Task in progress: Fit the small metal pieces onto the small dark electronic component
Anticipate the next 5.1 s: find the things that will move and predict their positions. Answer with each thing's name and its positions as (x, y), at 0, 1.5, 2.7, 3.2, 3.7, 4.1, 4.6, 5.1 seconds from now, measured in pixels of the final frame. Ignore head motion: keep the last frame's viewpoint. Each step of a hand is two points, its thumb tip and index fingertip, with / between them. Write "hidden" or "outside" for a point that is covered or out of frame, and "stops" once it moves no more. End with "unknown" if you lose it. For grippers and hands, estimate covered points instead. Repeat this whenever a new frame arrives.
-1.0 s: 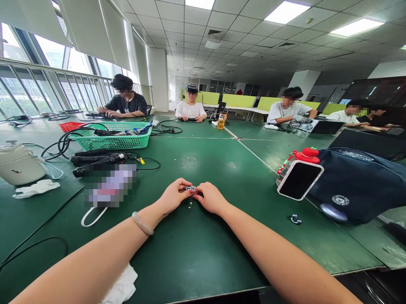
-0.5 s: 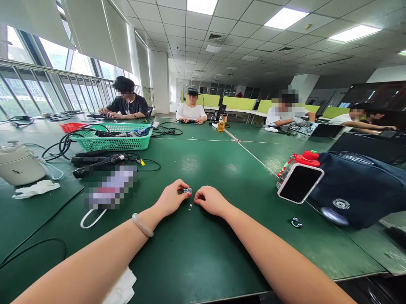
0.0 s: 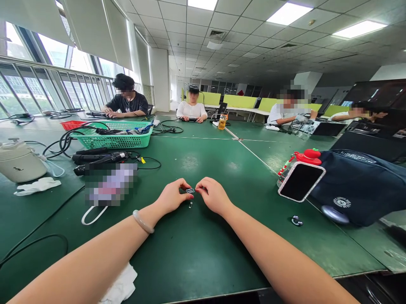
right hand: (198, 189)/(196, 193) (194, 188)/(190, 187) (194, 191)/(192, 193) (195, 190)/(195, 193) (197, 190)/(193, 190) (196, 191)/(193, 192) stops

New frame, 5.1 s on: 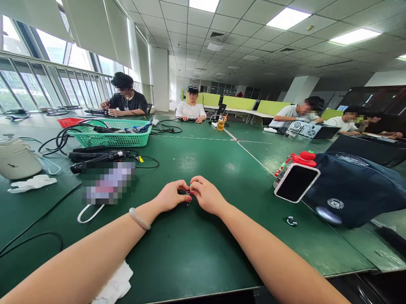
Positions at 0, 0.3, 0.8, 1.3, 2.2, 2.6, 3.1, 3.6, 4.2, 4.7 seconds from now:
left hand: (191, 199)/(189, 194) (191, 200)/(189, 194) (190, 194)/(187, 189) (188, 191)/(185, 187) (188, 192)/(185, 187) (189, 194)/(186, 188) (191, 199)/(187, 193) (191, 195)/(188, 190) (189, 189)/(192, 186) (144, 181)/(150, 179)
right hand: (193, 191)/(191, 193) (193, 193)/(192, 194) (196, 199)/(196, 197) (193, 206)/(189, 204) (193, 205)/(193, 206) (197, 201)/(196, 202) (195, 190)/(194, 193) (194, 191)/(192, 189) (187, 194)/(191, 194) (193, 189)/(196, 194)

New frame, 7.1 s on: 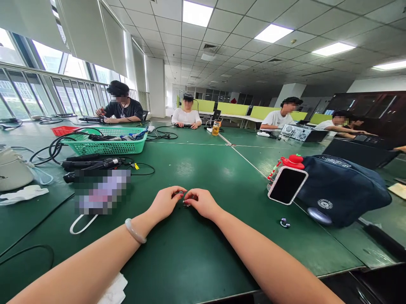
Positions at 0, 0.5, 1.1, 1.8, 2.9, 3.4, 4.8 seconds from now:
small dark electronic component: (183, 195) (183, 194) (184, 193) (186, 192) (177, 190) (176, 193) (178, 197)
left hand: (182, 193)/(186, 193) (188, 197)/(191, 191) (188, 196)/(190, 189) (187, 199)/(191, 189) (178, 194)/(183, 189) (179, 197)/(180, 193) (180, 201)/(178, 195)
right hand: (186, 201)/(185, 201) (186, 199)/(186, 199) (189, 195)/(187, 195) (190, 194)/(190, 188) (187, 208)/(185, 200) (187, 209)/(187, 209) (184, 209)/(183, 207)

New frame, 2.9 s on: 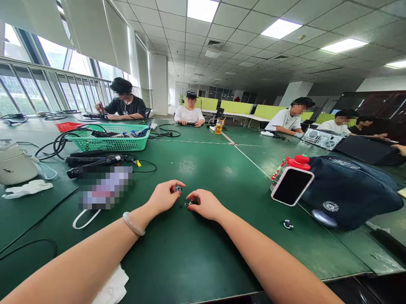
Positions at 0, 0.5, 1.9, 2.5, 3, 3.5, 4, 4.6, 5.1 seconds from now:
small dark electronic component: (178, 188) (177, 192) (180, 196) stops
left hand: (180, 193)/(184, 188) (181, 195)/(182, 192) (182, 199)/(180, 194) (180, 200)/(182, 194) (180, 199)/(182, 195) (181, 201)/(180, 197) stops
right hand: (189, 207)/(187, 199) (188, 208)/(188, 208) (186, 208)/(185, 205) (187, 207)/(187, 208) (188, 206)/(187, 208) (189, 201)/(187, 204) (189, 198)/(184, 201) (194, 195)/(192, 196) (195, 206)/(191, 205)

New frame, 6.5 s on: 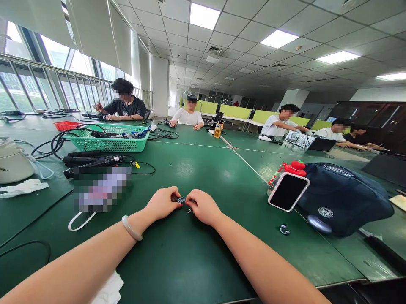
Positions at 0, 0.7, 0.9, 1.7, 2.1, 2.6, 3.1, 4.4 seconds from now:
small dark electronic component: (181, 200) (183, 203) (183, 202) (182, 201) (182, 200) (183, 201) (185, 204) (176, 193)
left hand: (181, 204)/(178, 201) (186, 208)/(181, 203) (185, 207)/(180, 202) (182, 205)/(179, 201) (182, 205)/(179, 201) (183, 205)/(180, 201) (187, 208)/(182, 203) (178, 195)/(175, 192)
right hand: (188, 202)/(186, 206) (187, 203)/(184, 205) (188, 201)/(184, 202) (190, 211)/(190, 211) (190, 211)/(188, 212) (188, 206)/(188, 210) (186, 200)/(189, 203) (183, 202)/(180, 199)

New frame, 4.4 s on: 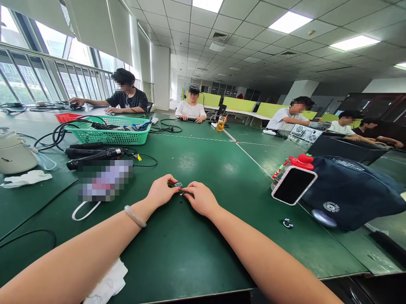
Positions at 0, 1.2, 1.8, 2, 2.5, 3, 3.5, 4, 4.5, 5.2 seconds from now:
small dark electronic component: (178, 185) (184, 190) (185, 191) (185, 192) (182, 188) (181, 187) stops
left hand: (180, 187)/(177, 185) (186, 195)/(184, 191) (186, 195)/(183, 191) (186, 196)/(184, 191) (183, 191)/(181, 189) (183, 190)/(180, 188) (186, 192)/(182, 189) (188, 191)/(183, 188) stops
right hand: (185, 195)/(182, 191) (189, 190)/(188, 193) (189, 190)/(188, 192) (188, 192)/(189, 193) (187, 195)/(185, 194) (185, 198)/(183, 201) (193, 185)/(187, 185) (190, 188)/(187, 188) stops

